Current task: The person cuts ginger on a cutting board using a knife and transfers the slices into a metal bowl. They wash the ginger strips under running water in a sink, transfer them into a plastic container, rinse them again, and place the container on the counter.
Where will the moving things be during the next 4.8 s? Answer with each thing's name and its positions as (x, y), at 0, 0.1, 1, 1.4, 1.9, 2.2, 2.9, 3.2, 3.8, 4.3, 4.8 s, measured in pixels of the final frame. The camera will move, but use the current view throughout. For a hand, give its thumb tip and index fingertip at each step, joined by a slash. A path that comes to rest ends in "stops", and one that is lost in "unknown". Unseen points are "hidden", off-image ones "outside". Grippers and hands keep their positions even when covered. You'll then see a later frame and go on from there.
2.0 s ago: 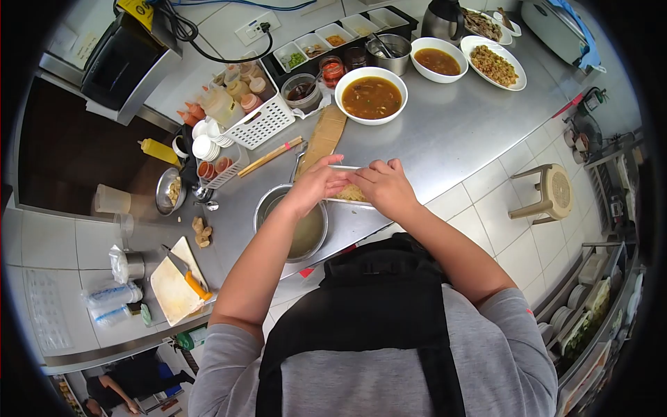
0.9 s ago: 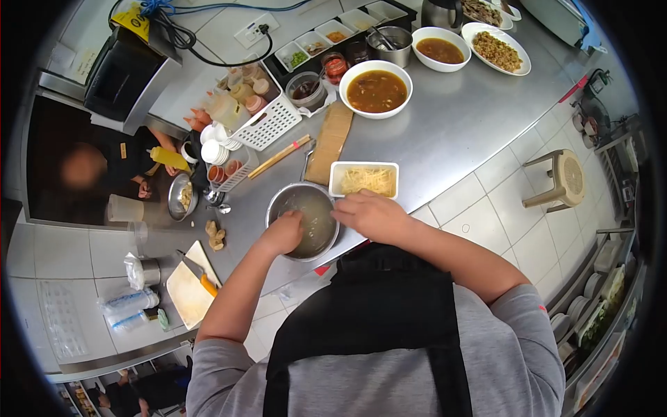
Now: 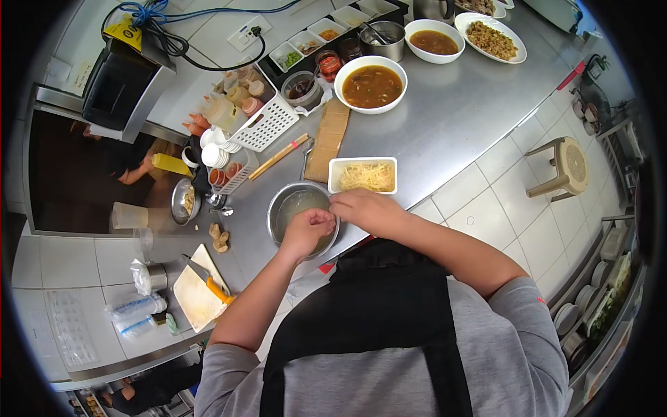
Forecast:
left hand: (331, 222)/(332, 217) (328, 206)/(328, 202) (329, 192)/(328, 186) (303, 212)/(303, 196) (314, 240)/(321, 234) (315, 258)/(321, 246) (358, 190)/(357, 186) (347, 178)/(348, 177) (291, 219)/(302, 207) (299, 253)/(309, 245) (302, 215)/(303, 209)
right hand: (346, 219)/(337, 211) (367, 203)/(360, 191) (459, 218)/(461, 212) (354, 232)/(342, 224) (341, 230)/(330, 220) (342, 226)/(332, 218) (373, 184)/(366, 179) (372, 182)/(374, 182) (339, 227)/(330, 219) (334, 240)/(325, 232) (359, 211)/(350, 201)

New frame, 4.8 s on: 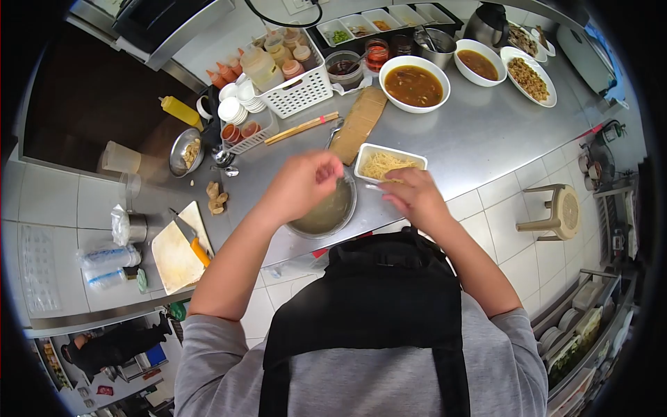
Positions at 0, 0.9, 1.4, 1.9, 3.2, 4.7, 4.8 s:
white rectangular plastic container of ginger strips: (390, 166) (390, 166) (390, 166) (390, 166) (361, 249) (191, 404) (190, 408)
round metal bowl of cloudy water: (321, 202) (321, 202) (321, 202) (321, 202) (321, 202) (172, 300) (162, 318)
left hand: (333, 190)/(335, 184) (384, 164)/(381, 162) (379, 165)/(381, 161) (378, 168)/(400, 147) (348, 294)/(300, 254) (199, 409)/(184, 410) (197, 411)/(184, 414)
right hand: (388, 200)/(382, 188) (405, 183)/(407, 178) (414, 184)/(409, 167) (400, 189)/(414, 150) (388, 257)/(352, 218) (167, 298)/(171, 296) (158, 314)/(162, 314)

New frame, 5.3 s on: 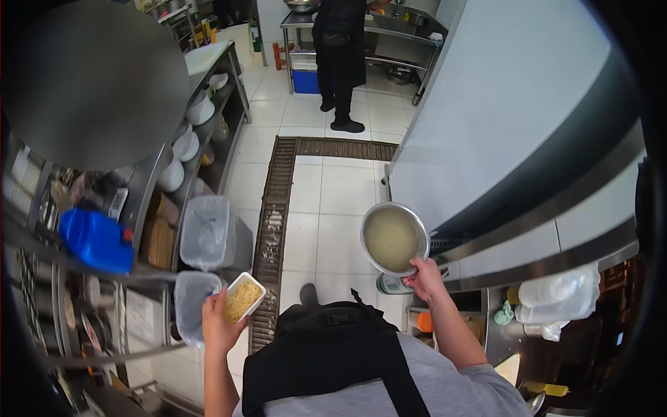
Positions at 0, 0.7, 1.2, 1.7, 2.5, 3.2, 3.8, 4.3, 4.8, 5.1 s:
white rectangular plastic container of ginger strips: (242, 298) (320, 85) (364, 47) (418, 37) (398, 14) stops
round metal bowl of cloudy water: (394, 239) (387, 118) (405, 79) (438, 78) (422, 29) (412, 51) stops
left hand: (245, 319)/(224, 287) (313, 94)/(313, 74) (357, 50)/(364, 39) (416, 39)/(415, 32) (397, 16)/(395, 10) stops
right hand: (413, 259)/(407, 259) (396, 123)/(393, 128) (409, 81)/(406, 82) (440, 76)/(437, 77) (427, 30)/(427, 32) (411, 45)/(410, 47) (399, 14)/(398, 13) (397, 8)/(396, 10) (398, 20)/(397, 21) (397, 18)/(396, 19)

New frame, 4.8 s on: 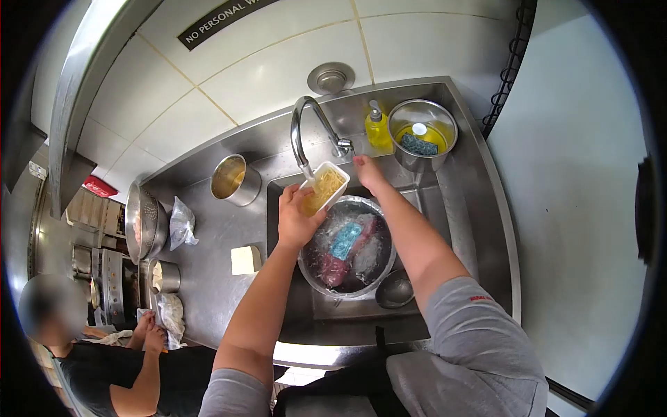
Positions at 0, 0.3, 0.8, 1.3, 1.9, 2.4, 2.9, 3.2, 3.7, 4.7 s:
white rectangular plastic container of ginger strips: (321, 190) (317, 189) (312, 200) (304, 270) (392, 404) outside outside outside outside hidden
chrome gooseneck faucet with handle: (327, 125) (327, 126) (328, 126) (312, 138) hidden hidden hidden hidden hidden hidden
left hand: (323, 209)/(310, 192) (320, 209)/(309, 191) (318, 221)/(303, 202) (302, 293)/(295, 270) (373, 410)/(394, 398) outside outside outside outside unknown
right hand: (354, 162)/(353, 162) (346, 160)/(347, 160) (341, 158)/(342, 155) (308, 187)/(306, 177) outside outside outside outside/(259, 415) outside unknown

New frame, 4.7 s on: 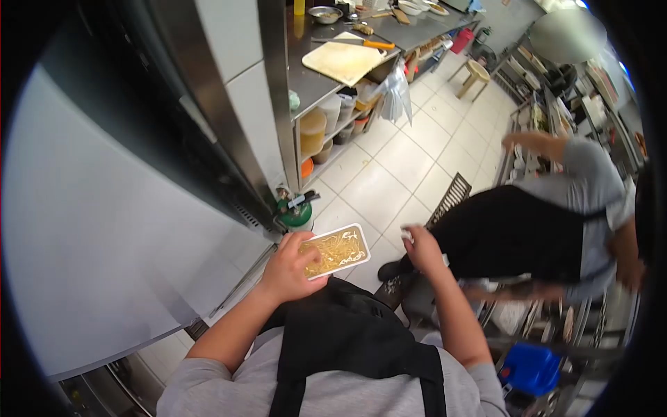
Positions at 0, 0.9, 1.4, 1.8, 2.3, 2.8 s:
white rectangular plastic container of ginger strips: (332, 251) (443, 55) (448, 34) (442, 12) outside outside
left hand: (323, 274)/(318, 258) (442, 62)/(438, 50) (449, 38)/(446, 29) (439, 14)/(433, 4) (418, 25)/(417, 26) (431, 77)/(433, 80)
right hand: (405, 241)/(405, 232) (486, 130)/(485, 127) (455, 42)/(446, 28) (449, 17)/(441, 7) outside outside

